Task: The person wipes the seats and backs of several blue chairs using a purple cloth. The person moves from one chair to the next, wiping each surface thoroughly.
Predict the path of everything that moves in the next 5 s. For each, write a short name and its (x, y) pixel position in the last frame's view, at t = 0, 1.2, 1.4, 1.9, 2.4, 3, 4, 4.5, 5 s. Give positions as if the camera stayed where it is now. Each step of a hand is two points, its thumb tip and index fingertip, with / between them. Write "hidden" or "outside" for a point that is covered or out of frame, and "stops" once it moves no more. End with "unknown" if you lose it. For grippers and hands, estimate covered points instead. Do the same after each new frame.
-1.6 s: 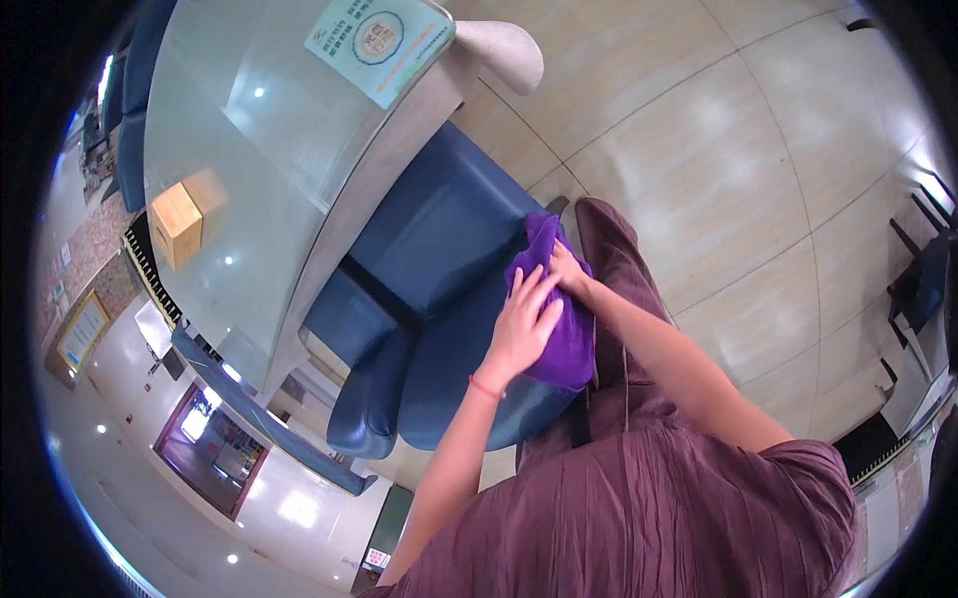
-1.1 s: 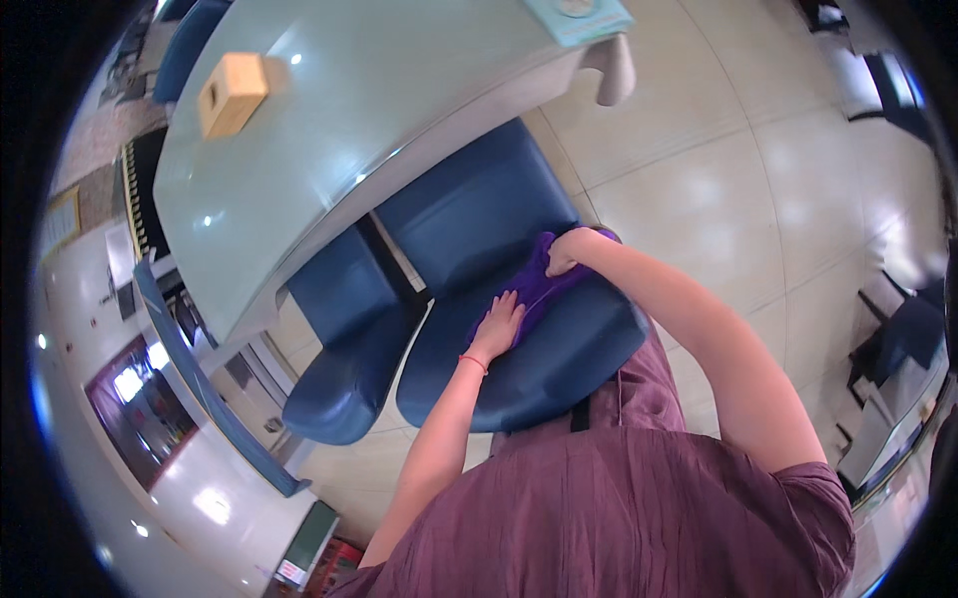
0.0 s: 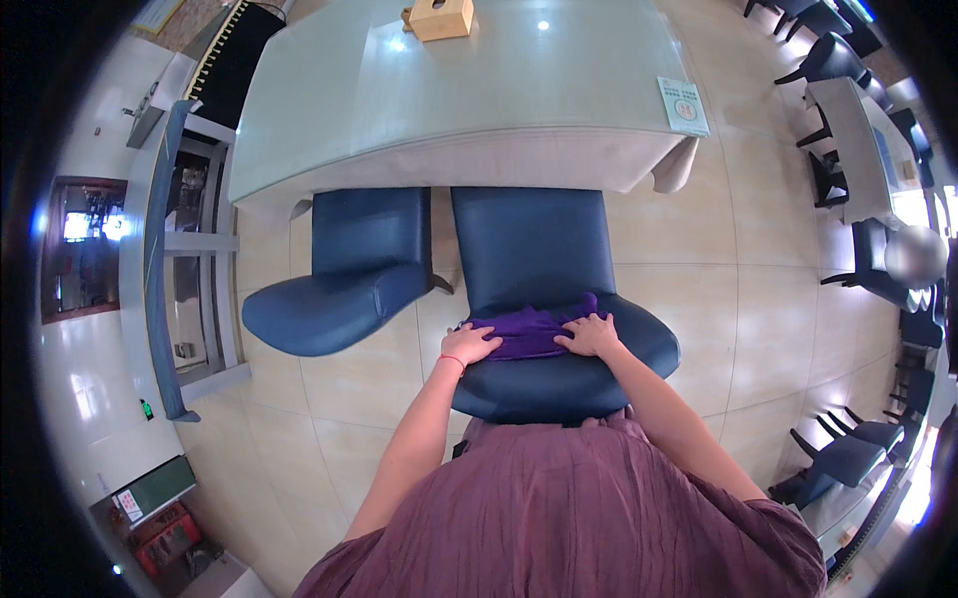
purple cloth: (528, 332) (533, 402) (535, 398) (545, 328) (547, 310) (535, 281) (572, 319) (577, 242) (590, 318)
blue leather chair: (540, 303) (548, 362) (543, 354) stops
left hand: (500, 340)/(490, 327) (508, 414)/(498, 394) (503, 417)/(502, 396) (498, 325)/(491, 305) (544, 309)/(538, 286) (535, 323)/(531, 296) (565, 362)/(568, 335) (571, 254)/(572, 225) (615, 341)/(623, 318)
right hand: (555, 340)/(565, 326) (554, 419)/(566, 398) (566, 430)/(568, 411) (589, 321)/(594, 301) (561, 310)/(566, 287) (541, 319)/(539, 299) (585, 326)/(581, 306) (594, 226)/(607, 211) (611, 330)/(600, 330)

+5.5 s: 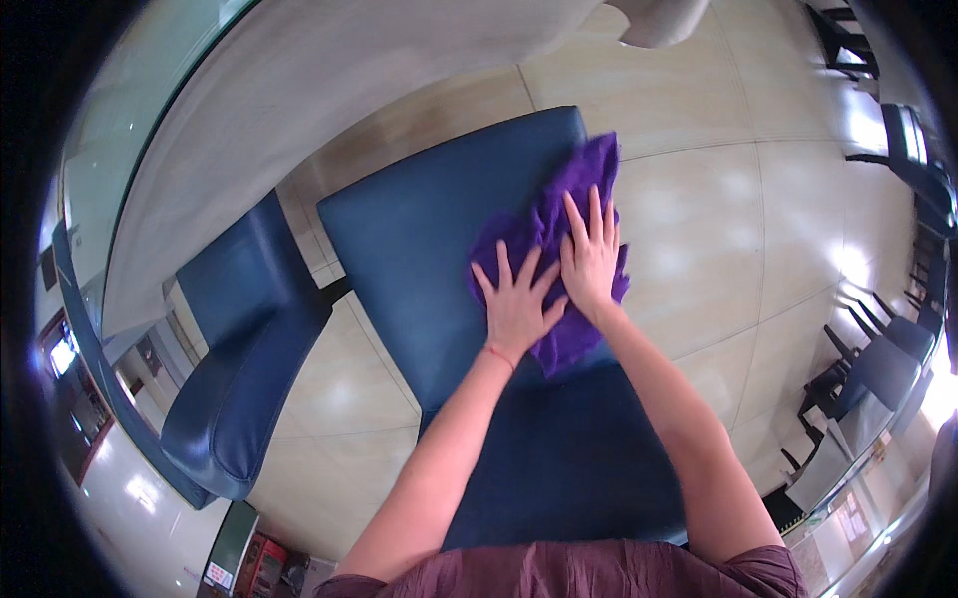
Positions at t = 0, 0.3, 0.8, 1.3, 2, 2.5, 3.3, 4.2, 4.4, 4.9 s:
purple cloth: (557, 254) (483, 186) (380, 210) (454, 358) (397, 291) (463, 387) (514, 444) (411, 369) (391, 395) (546, 372)
blue leather chair: (509, 359) (509, 359) (509, 359) (509, 359) (509, 359) (509, 359) (449, 344) (352, 300) (355, 320) (355, 320)
left hand: (563, 298)/(556, 261) (470, 186)/(452, 146) (319, 210)/(321, 207) (420, 378)/(409, 362) (374, 303)/(385, 291) (452, 398)/(472, 393) (505, 507)/(460, 462) (354, 393)/(329, 359) (326, 397)/(309, 368) (527, 448)/(553, 434)
right hand: (567, 235)/(569, 196) (495, 147)/(499, 117) (363, 231)/(347, 215) (465, 390)/(439, 383) (363, 331)/(351, 315) (443, 418)/(448, 413) (565, 440)/(561, 430) (462, 403)/(429, 379) (420, 441)/(390, 427) (612, 399)/(591, 368)

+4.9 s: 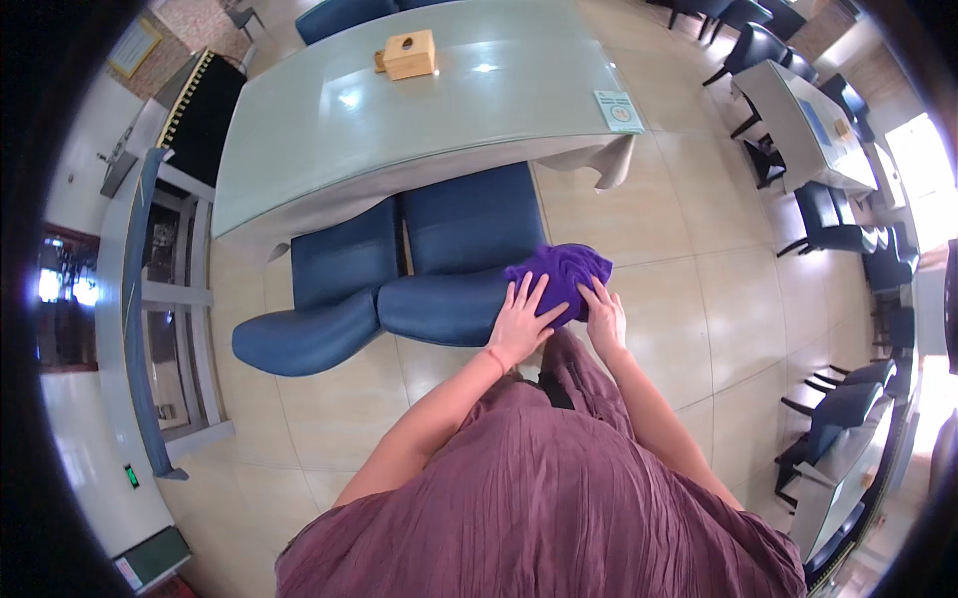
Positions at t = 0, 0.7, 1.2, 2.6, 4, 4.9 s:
purple cloth: (561, 280) (579, 267) (661, 235) (574, 90) (562, 82) (457, 38)
left hand: (550, 331)/(565, 302) (570, 291)/(577, 261) (647, 236)/(671, 207) (589, 126)/(575, 114) (564, 95)/(540, 90) (453, 40)/(433, 39)
right hand: (589, 309)/(578, 284) (607, 272)/(594, 259) (666, 255)/(662, 225) (620, 108)/(609, 89) (588, 78)/(571, 74) (480, 29)/(464, 28)

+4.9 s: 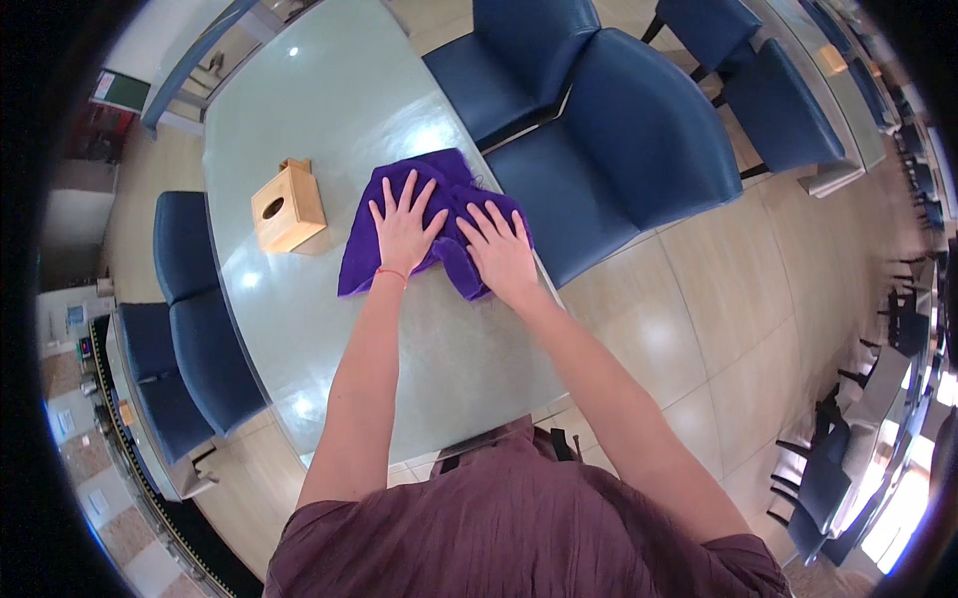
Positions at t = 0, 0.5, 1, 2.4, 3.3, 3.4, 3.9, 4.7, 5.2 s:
purple cloth: (431, 224) (491, 295) (541, 355) (774, 316) (711, 182) (695, 154) (684, 179) (635, 98) (697, 183)
left hand: (443, 214)/(431, 183) (517, 298)/(504, 263) (583, 350)/(550, 331) (782, 313)/(781, 302) (681, 149)/(668, 148) (651, 125)/(633, 116) (673, 182)/(641, 186) (612, 99)/(588, 100) (698, 194)/(675, 191)
right hand: (472, 250)/(462, 223) (553, 341)/(535, 318) (597, 362)/(586, 349) (766, 319)/(763, 305) (755, 167)/(746, 159) (736, 127)/(729, 119) (714, 164)/(717, 160) (606, 48)/(601, 44) (711, 151)/(704, 151)

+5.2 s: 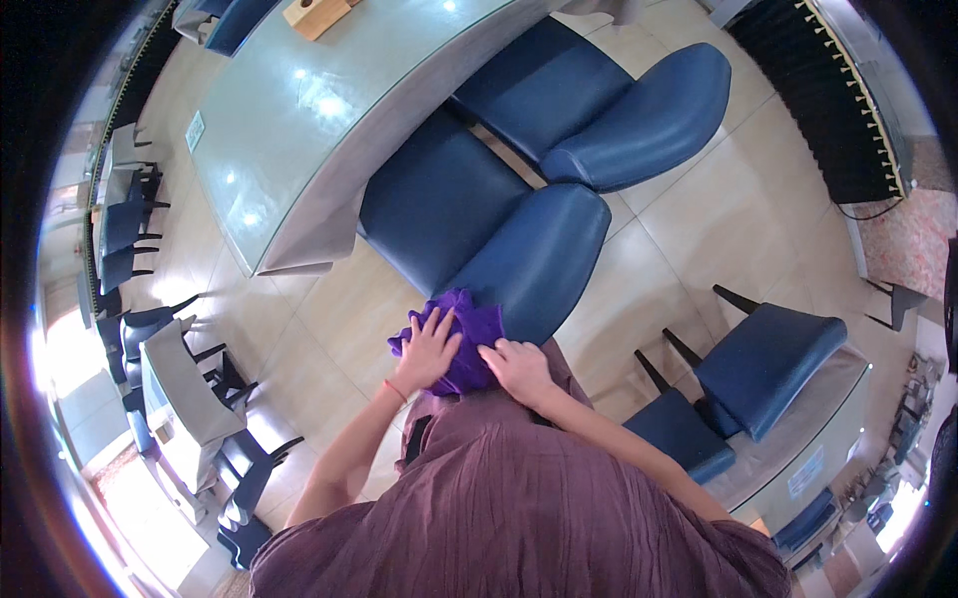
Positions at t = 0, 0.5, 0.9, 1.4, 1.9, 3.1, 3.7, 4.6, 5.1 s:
purple cloth: (457, 344) (561, 248) (526, 277) (533, 278) (495, 292) (458, 323) (502, 308) (477, 330) (467, 309)
left hand: (456, 349)/(457, 324) (595, 242)/(605, 205) (532, 309)/(544, 263) (535, 305)/(563, 272) (523, 334)/(538, 313) (466, 362)/(471, 343) (482, 341)/(509, 324) (444, 347)/(477, 332) (480, 355)/(509, 350)
right hand: (492, 357)/(488, 347) (607, 228)/(609, 219) (567, 280)/(568, 266) (553, 278)/(562, 260) (503, 292)/(501, 277) (460, 324)/(459, 310) (524, 301)/(543, 283) (469, 305)/(477, 290) (467, 293)/(477, 284)

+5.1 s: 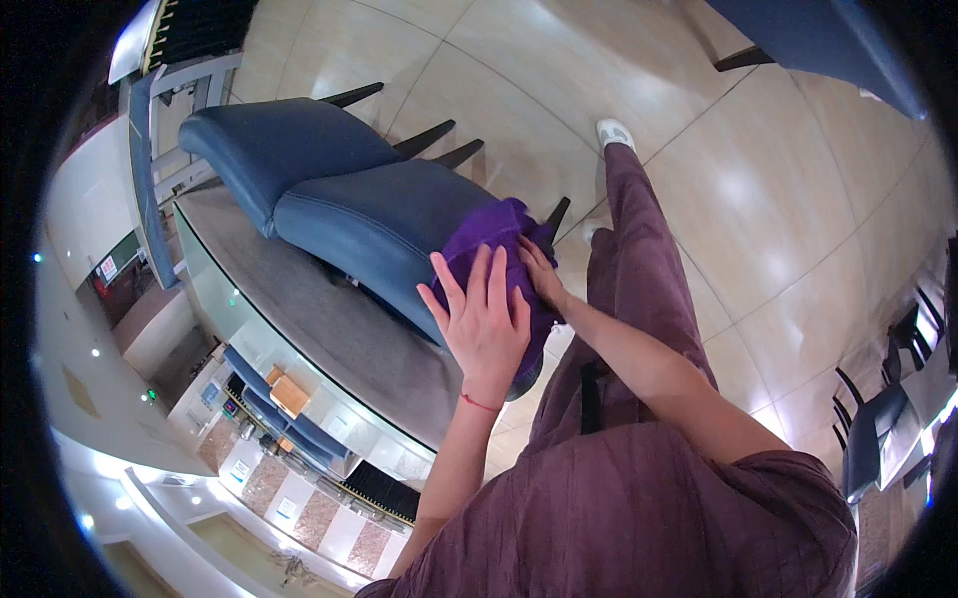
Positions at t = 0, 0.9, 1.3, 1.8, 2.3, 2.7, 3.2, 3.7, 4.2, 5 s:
purple cloth: (498, 277) (393, 245) (492, 292) (410, 260) (399, 215) (435, 208) (457, 153) (578, 217) (475, 119) (623, 260)
blue leather chair: (407, 254) (407, 254) (407, 254) (407, 254) (407, 254) (443, 263) (473, 238) (498, 219) stops
left hand: (509, 293)/(498, 254) (480, 283)/(408, 314) (544, 342)/(490, 358) (522, 261)/(416, 268) (422, 250)/(425, 254) (445, 242)/(469, 245) (494, 178)/(507, 199) (610, 271)/(592, 282) (490, 131)/(481, 149) (665, 260)/(663, 252)
right hand: (517, 253)/(512, 236) (380, 297)/(383, 287) (480, 335)/(481, 315) (412, 250)/(369, 248) (368, 215)/(358, 203) (394, 204)/(384, 185) (424, 148)/(411, 138) (580, 209)/(564, 210) (456, 112)/(443, 114) (622, 260)/(593, 285)

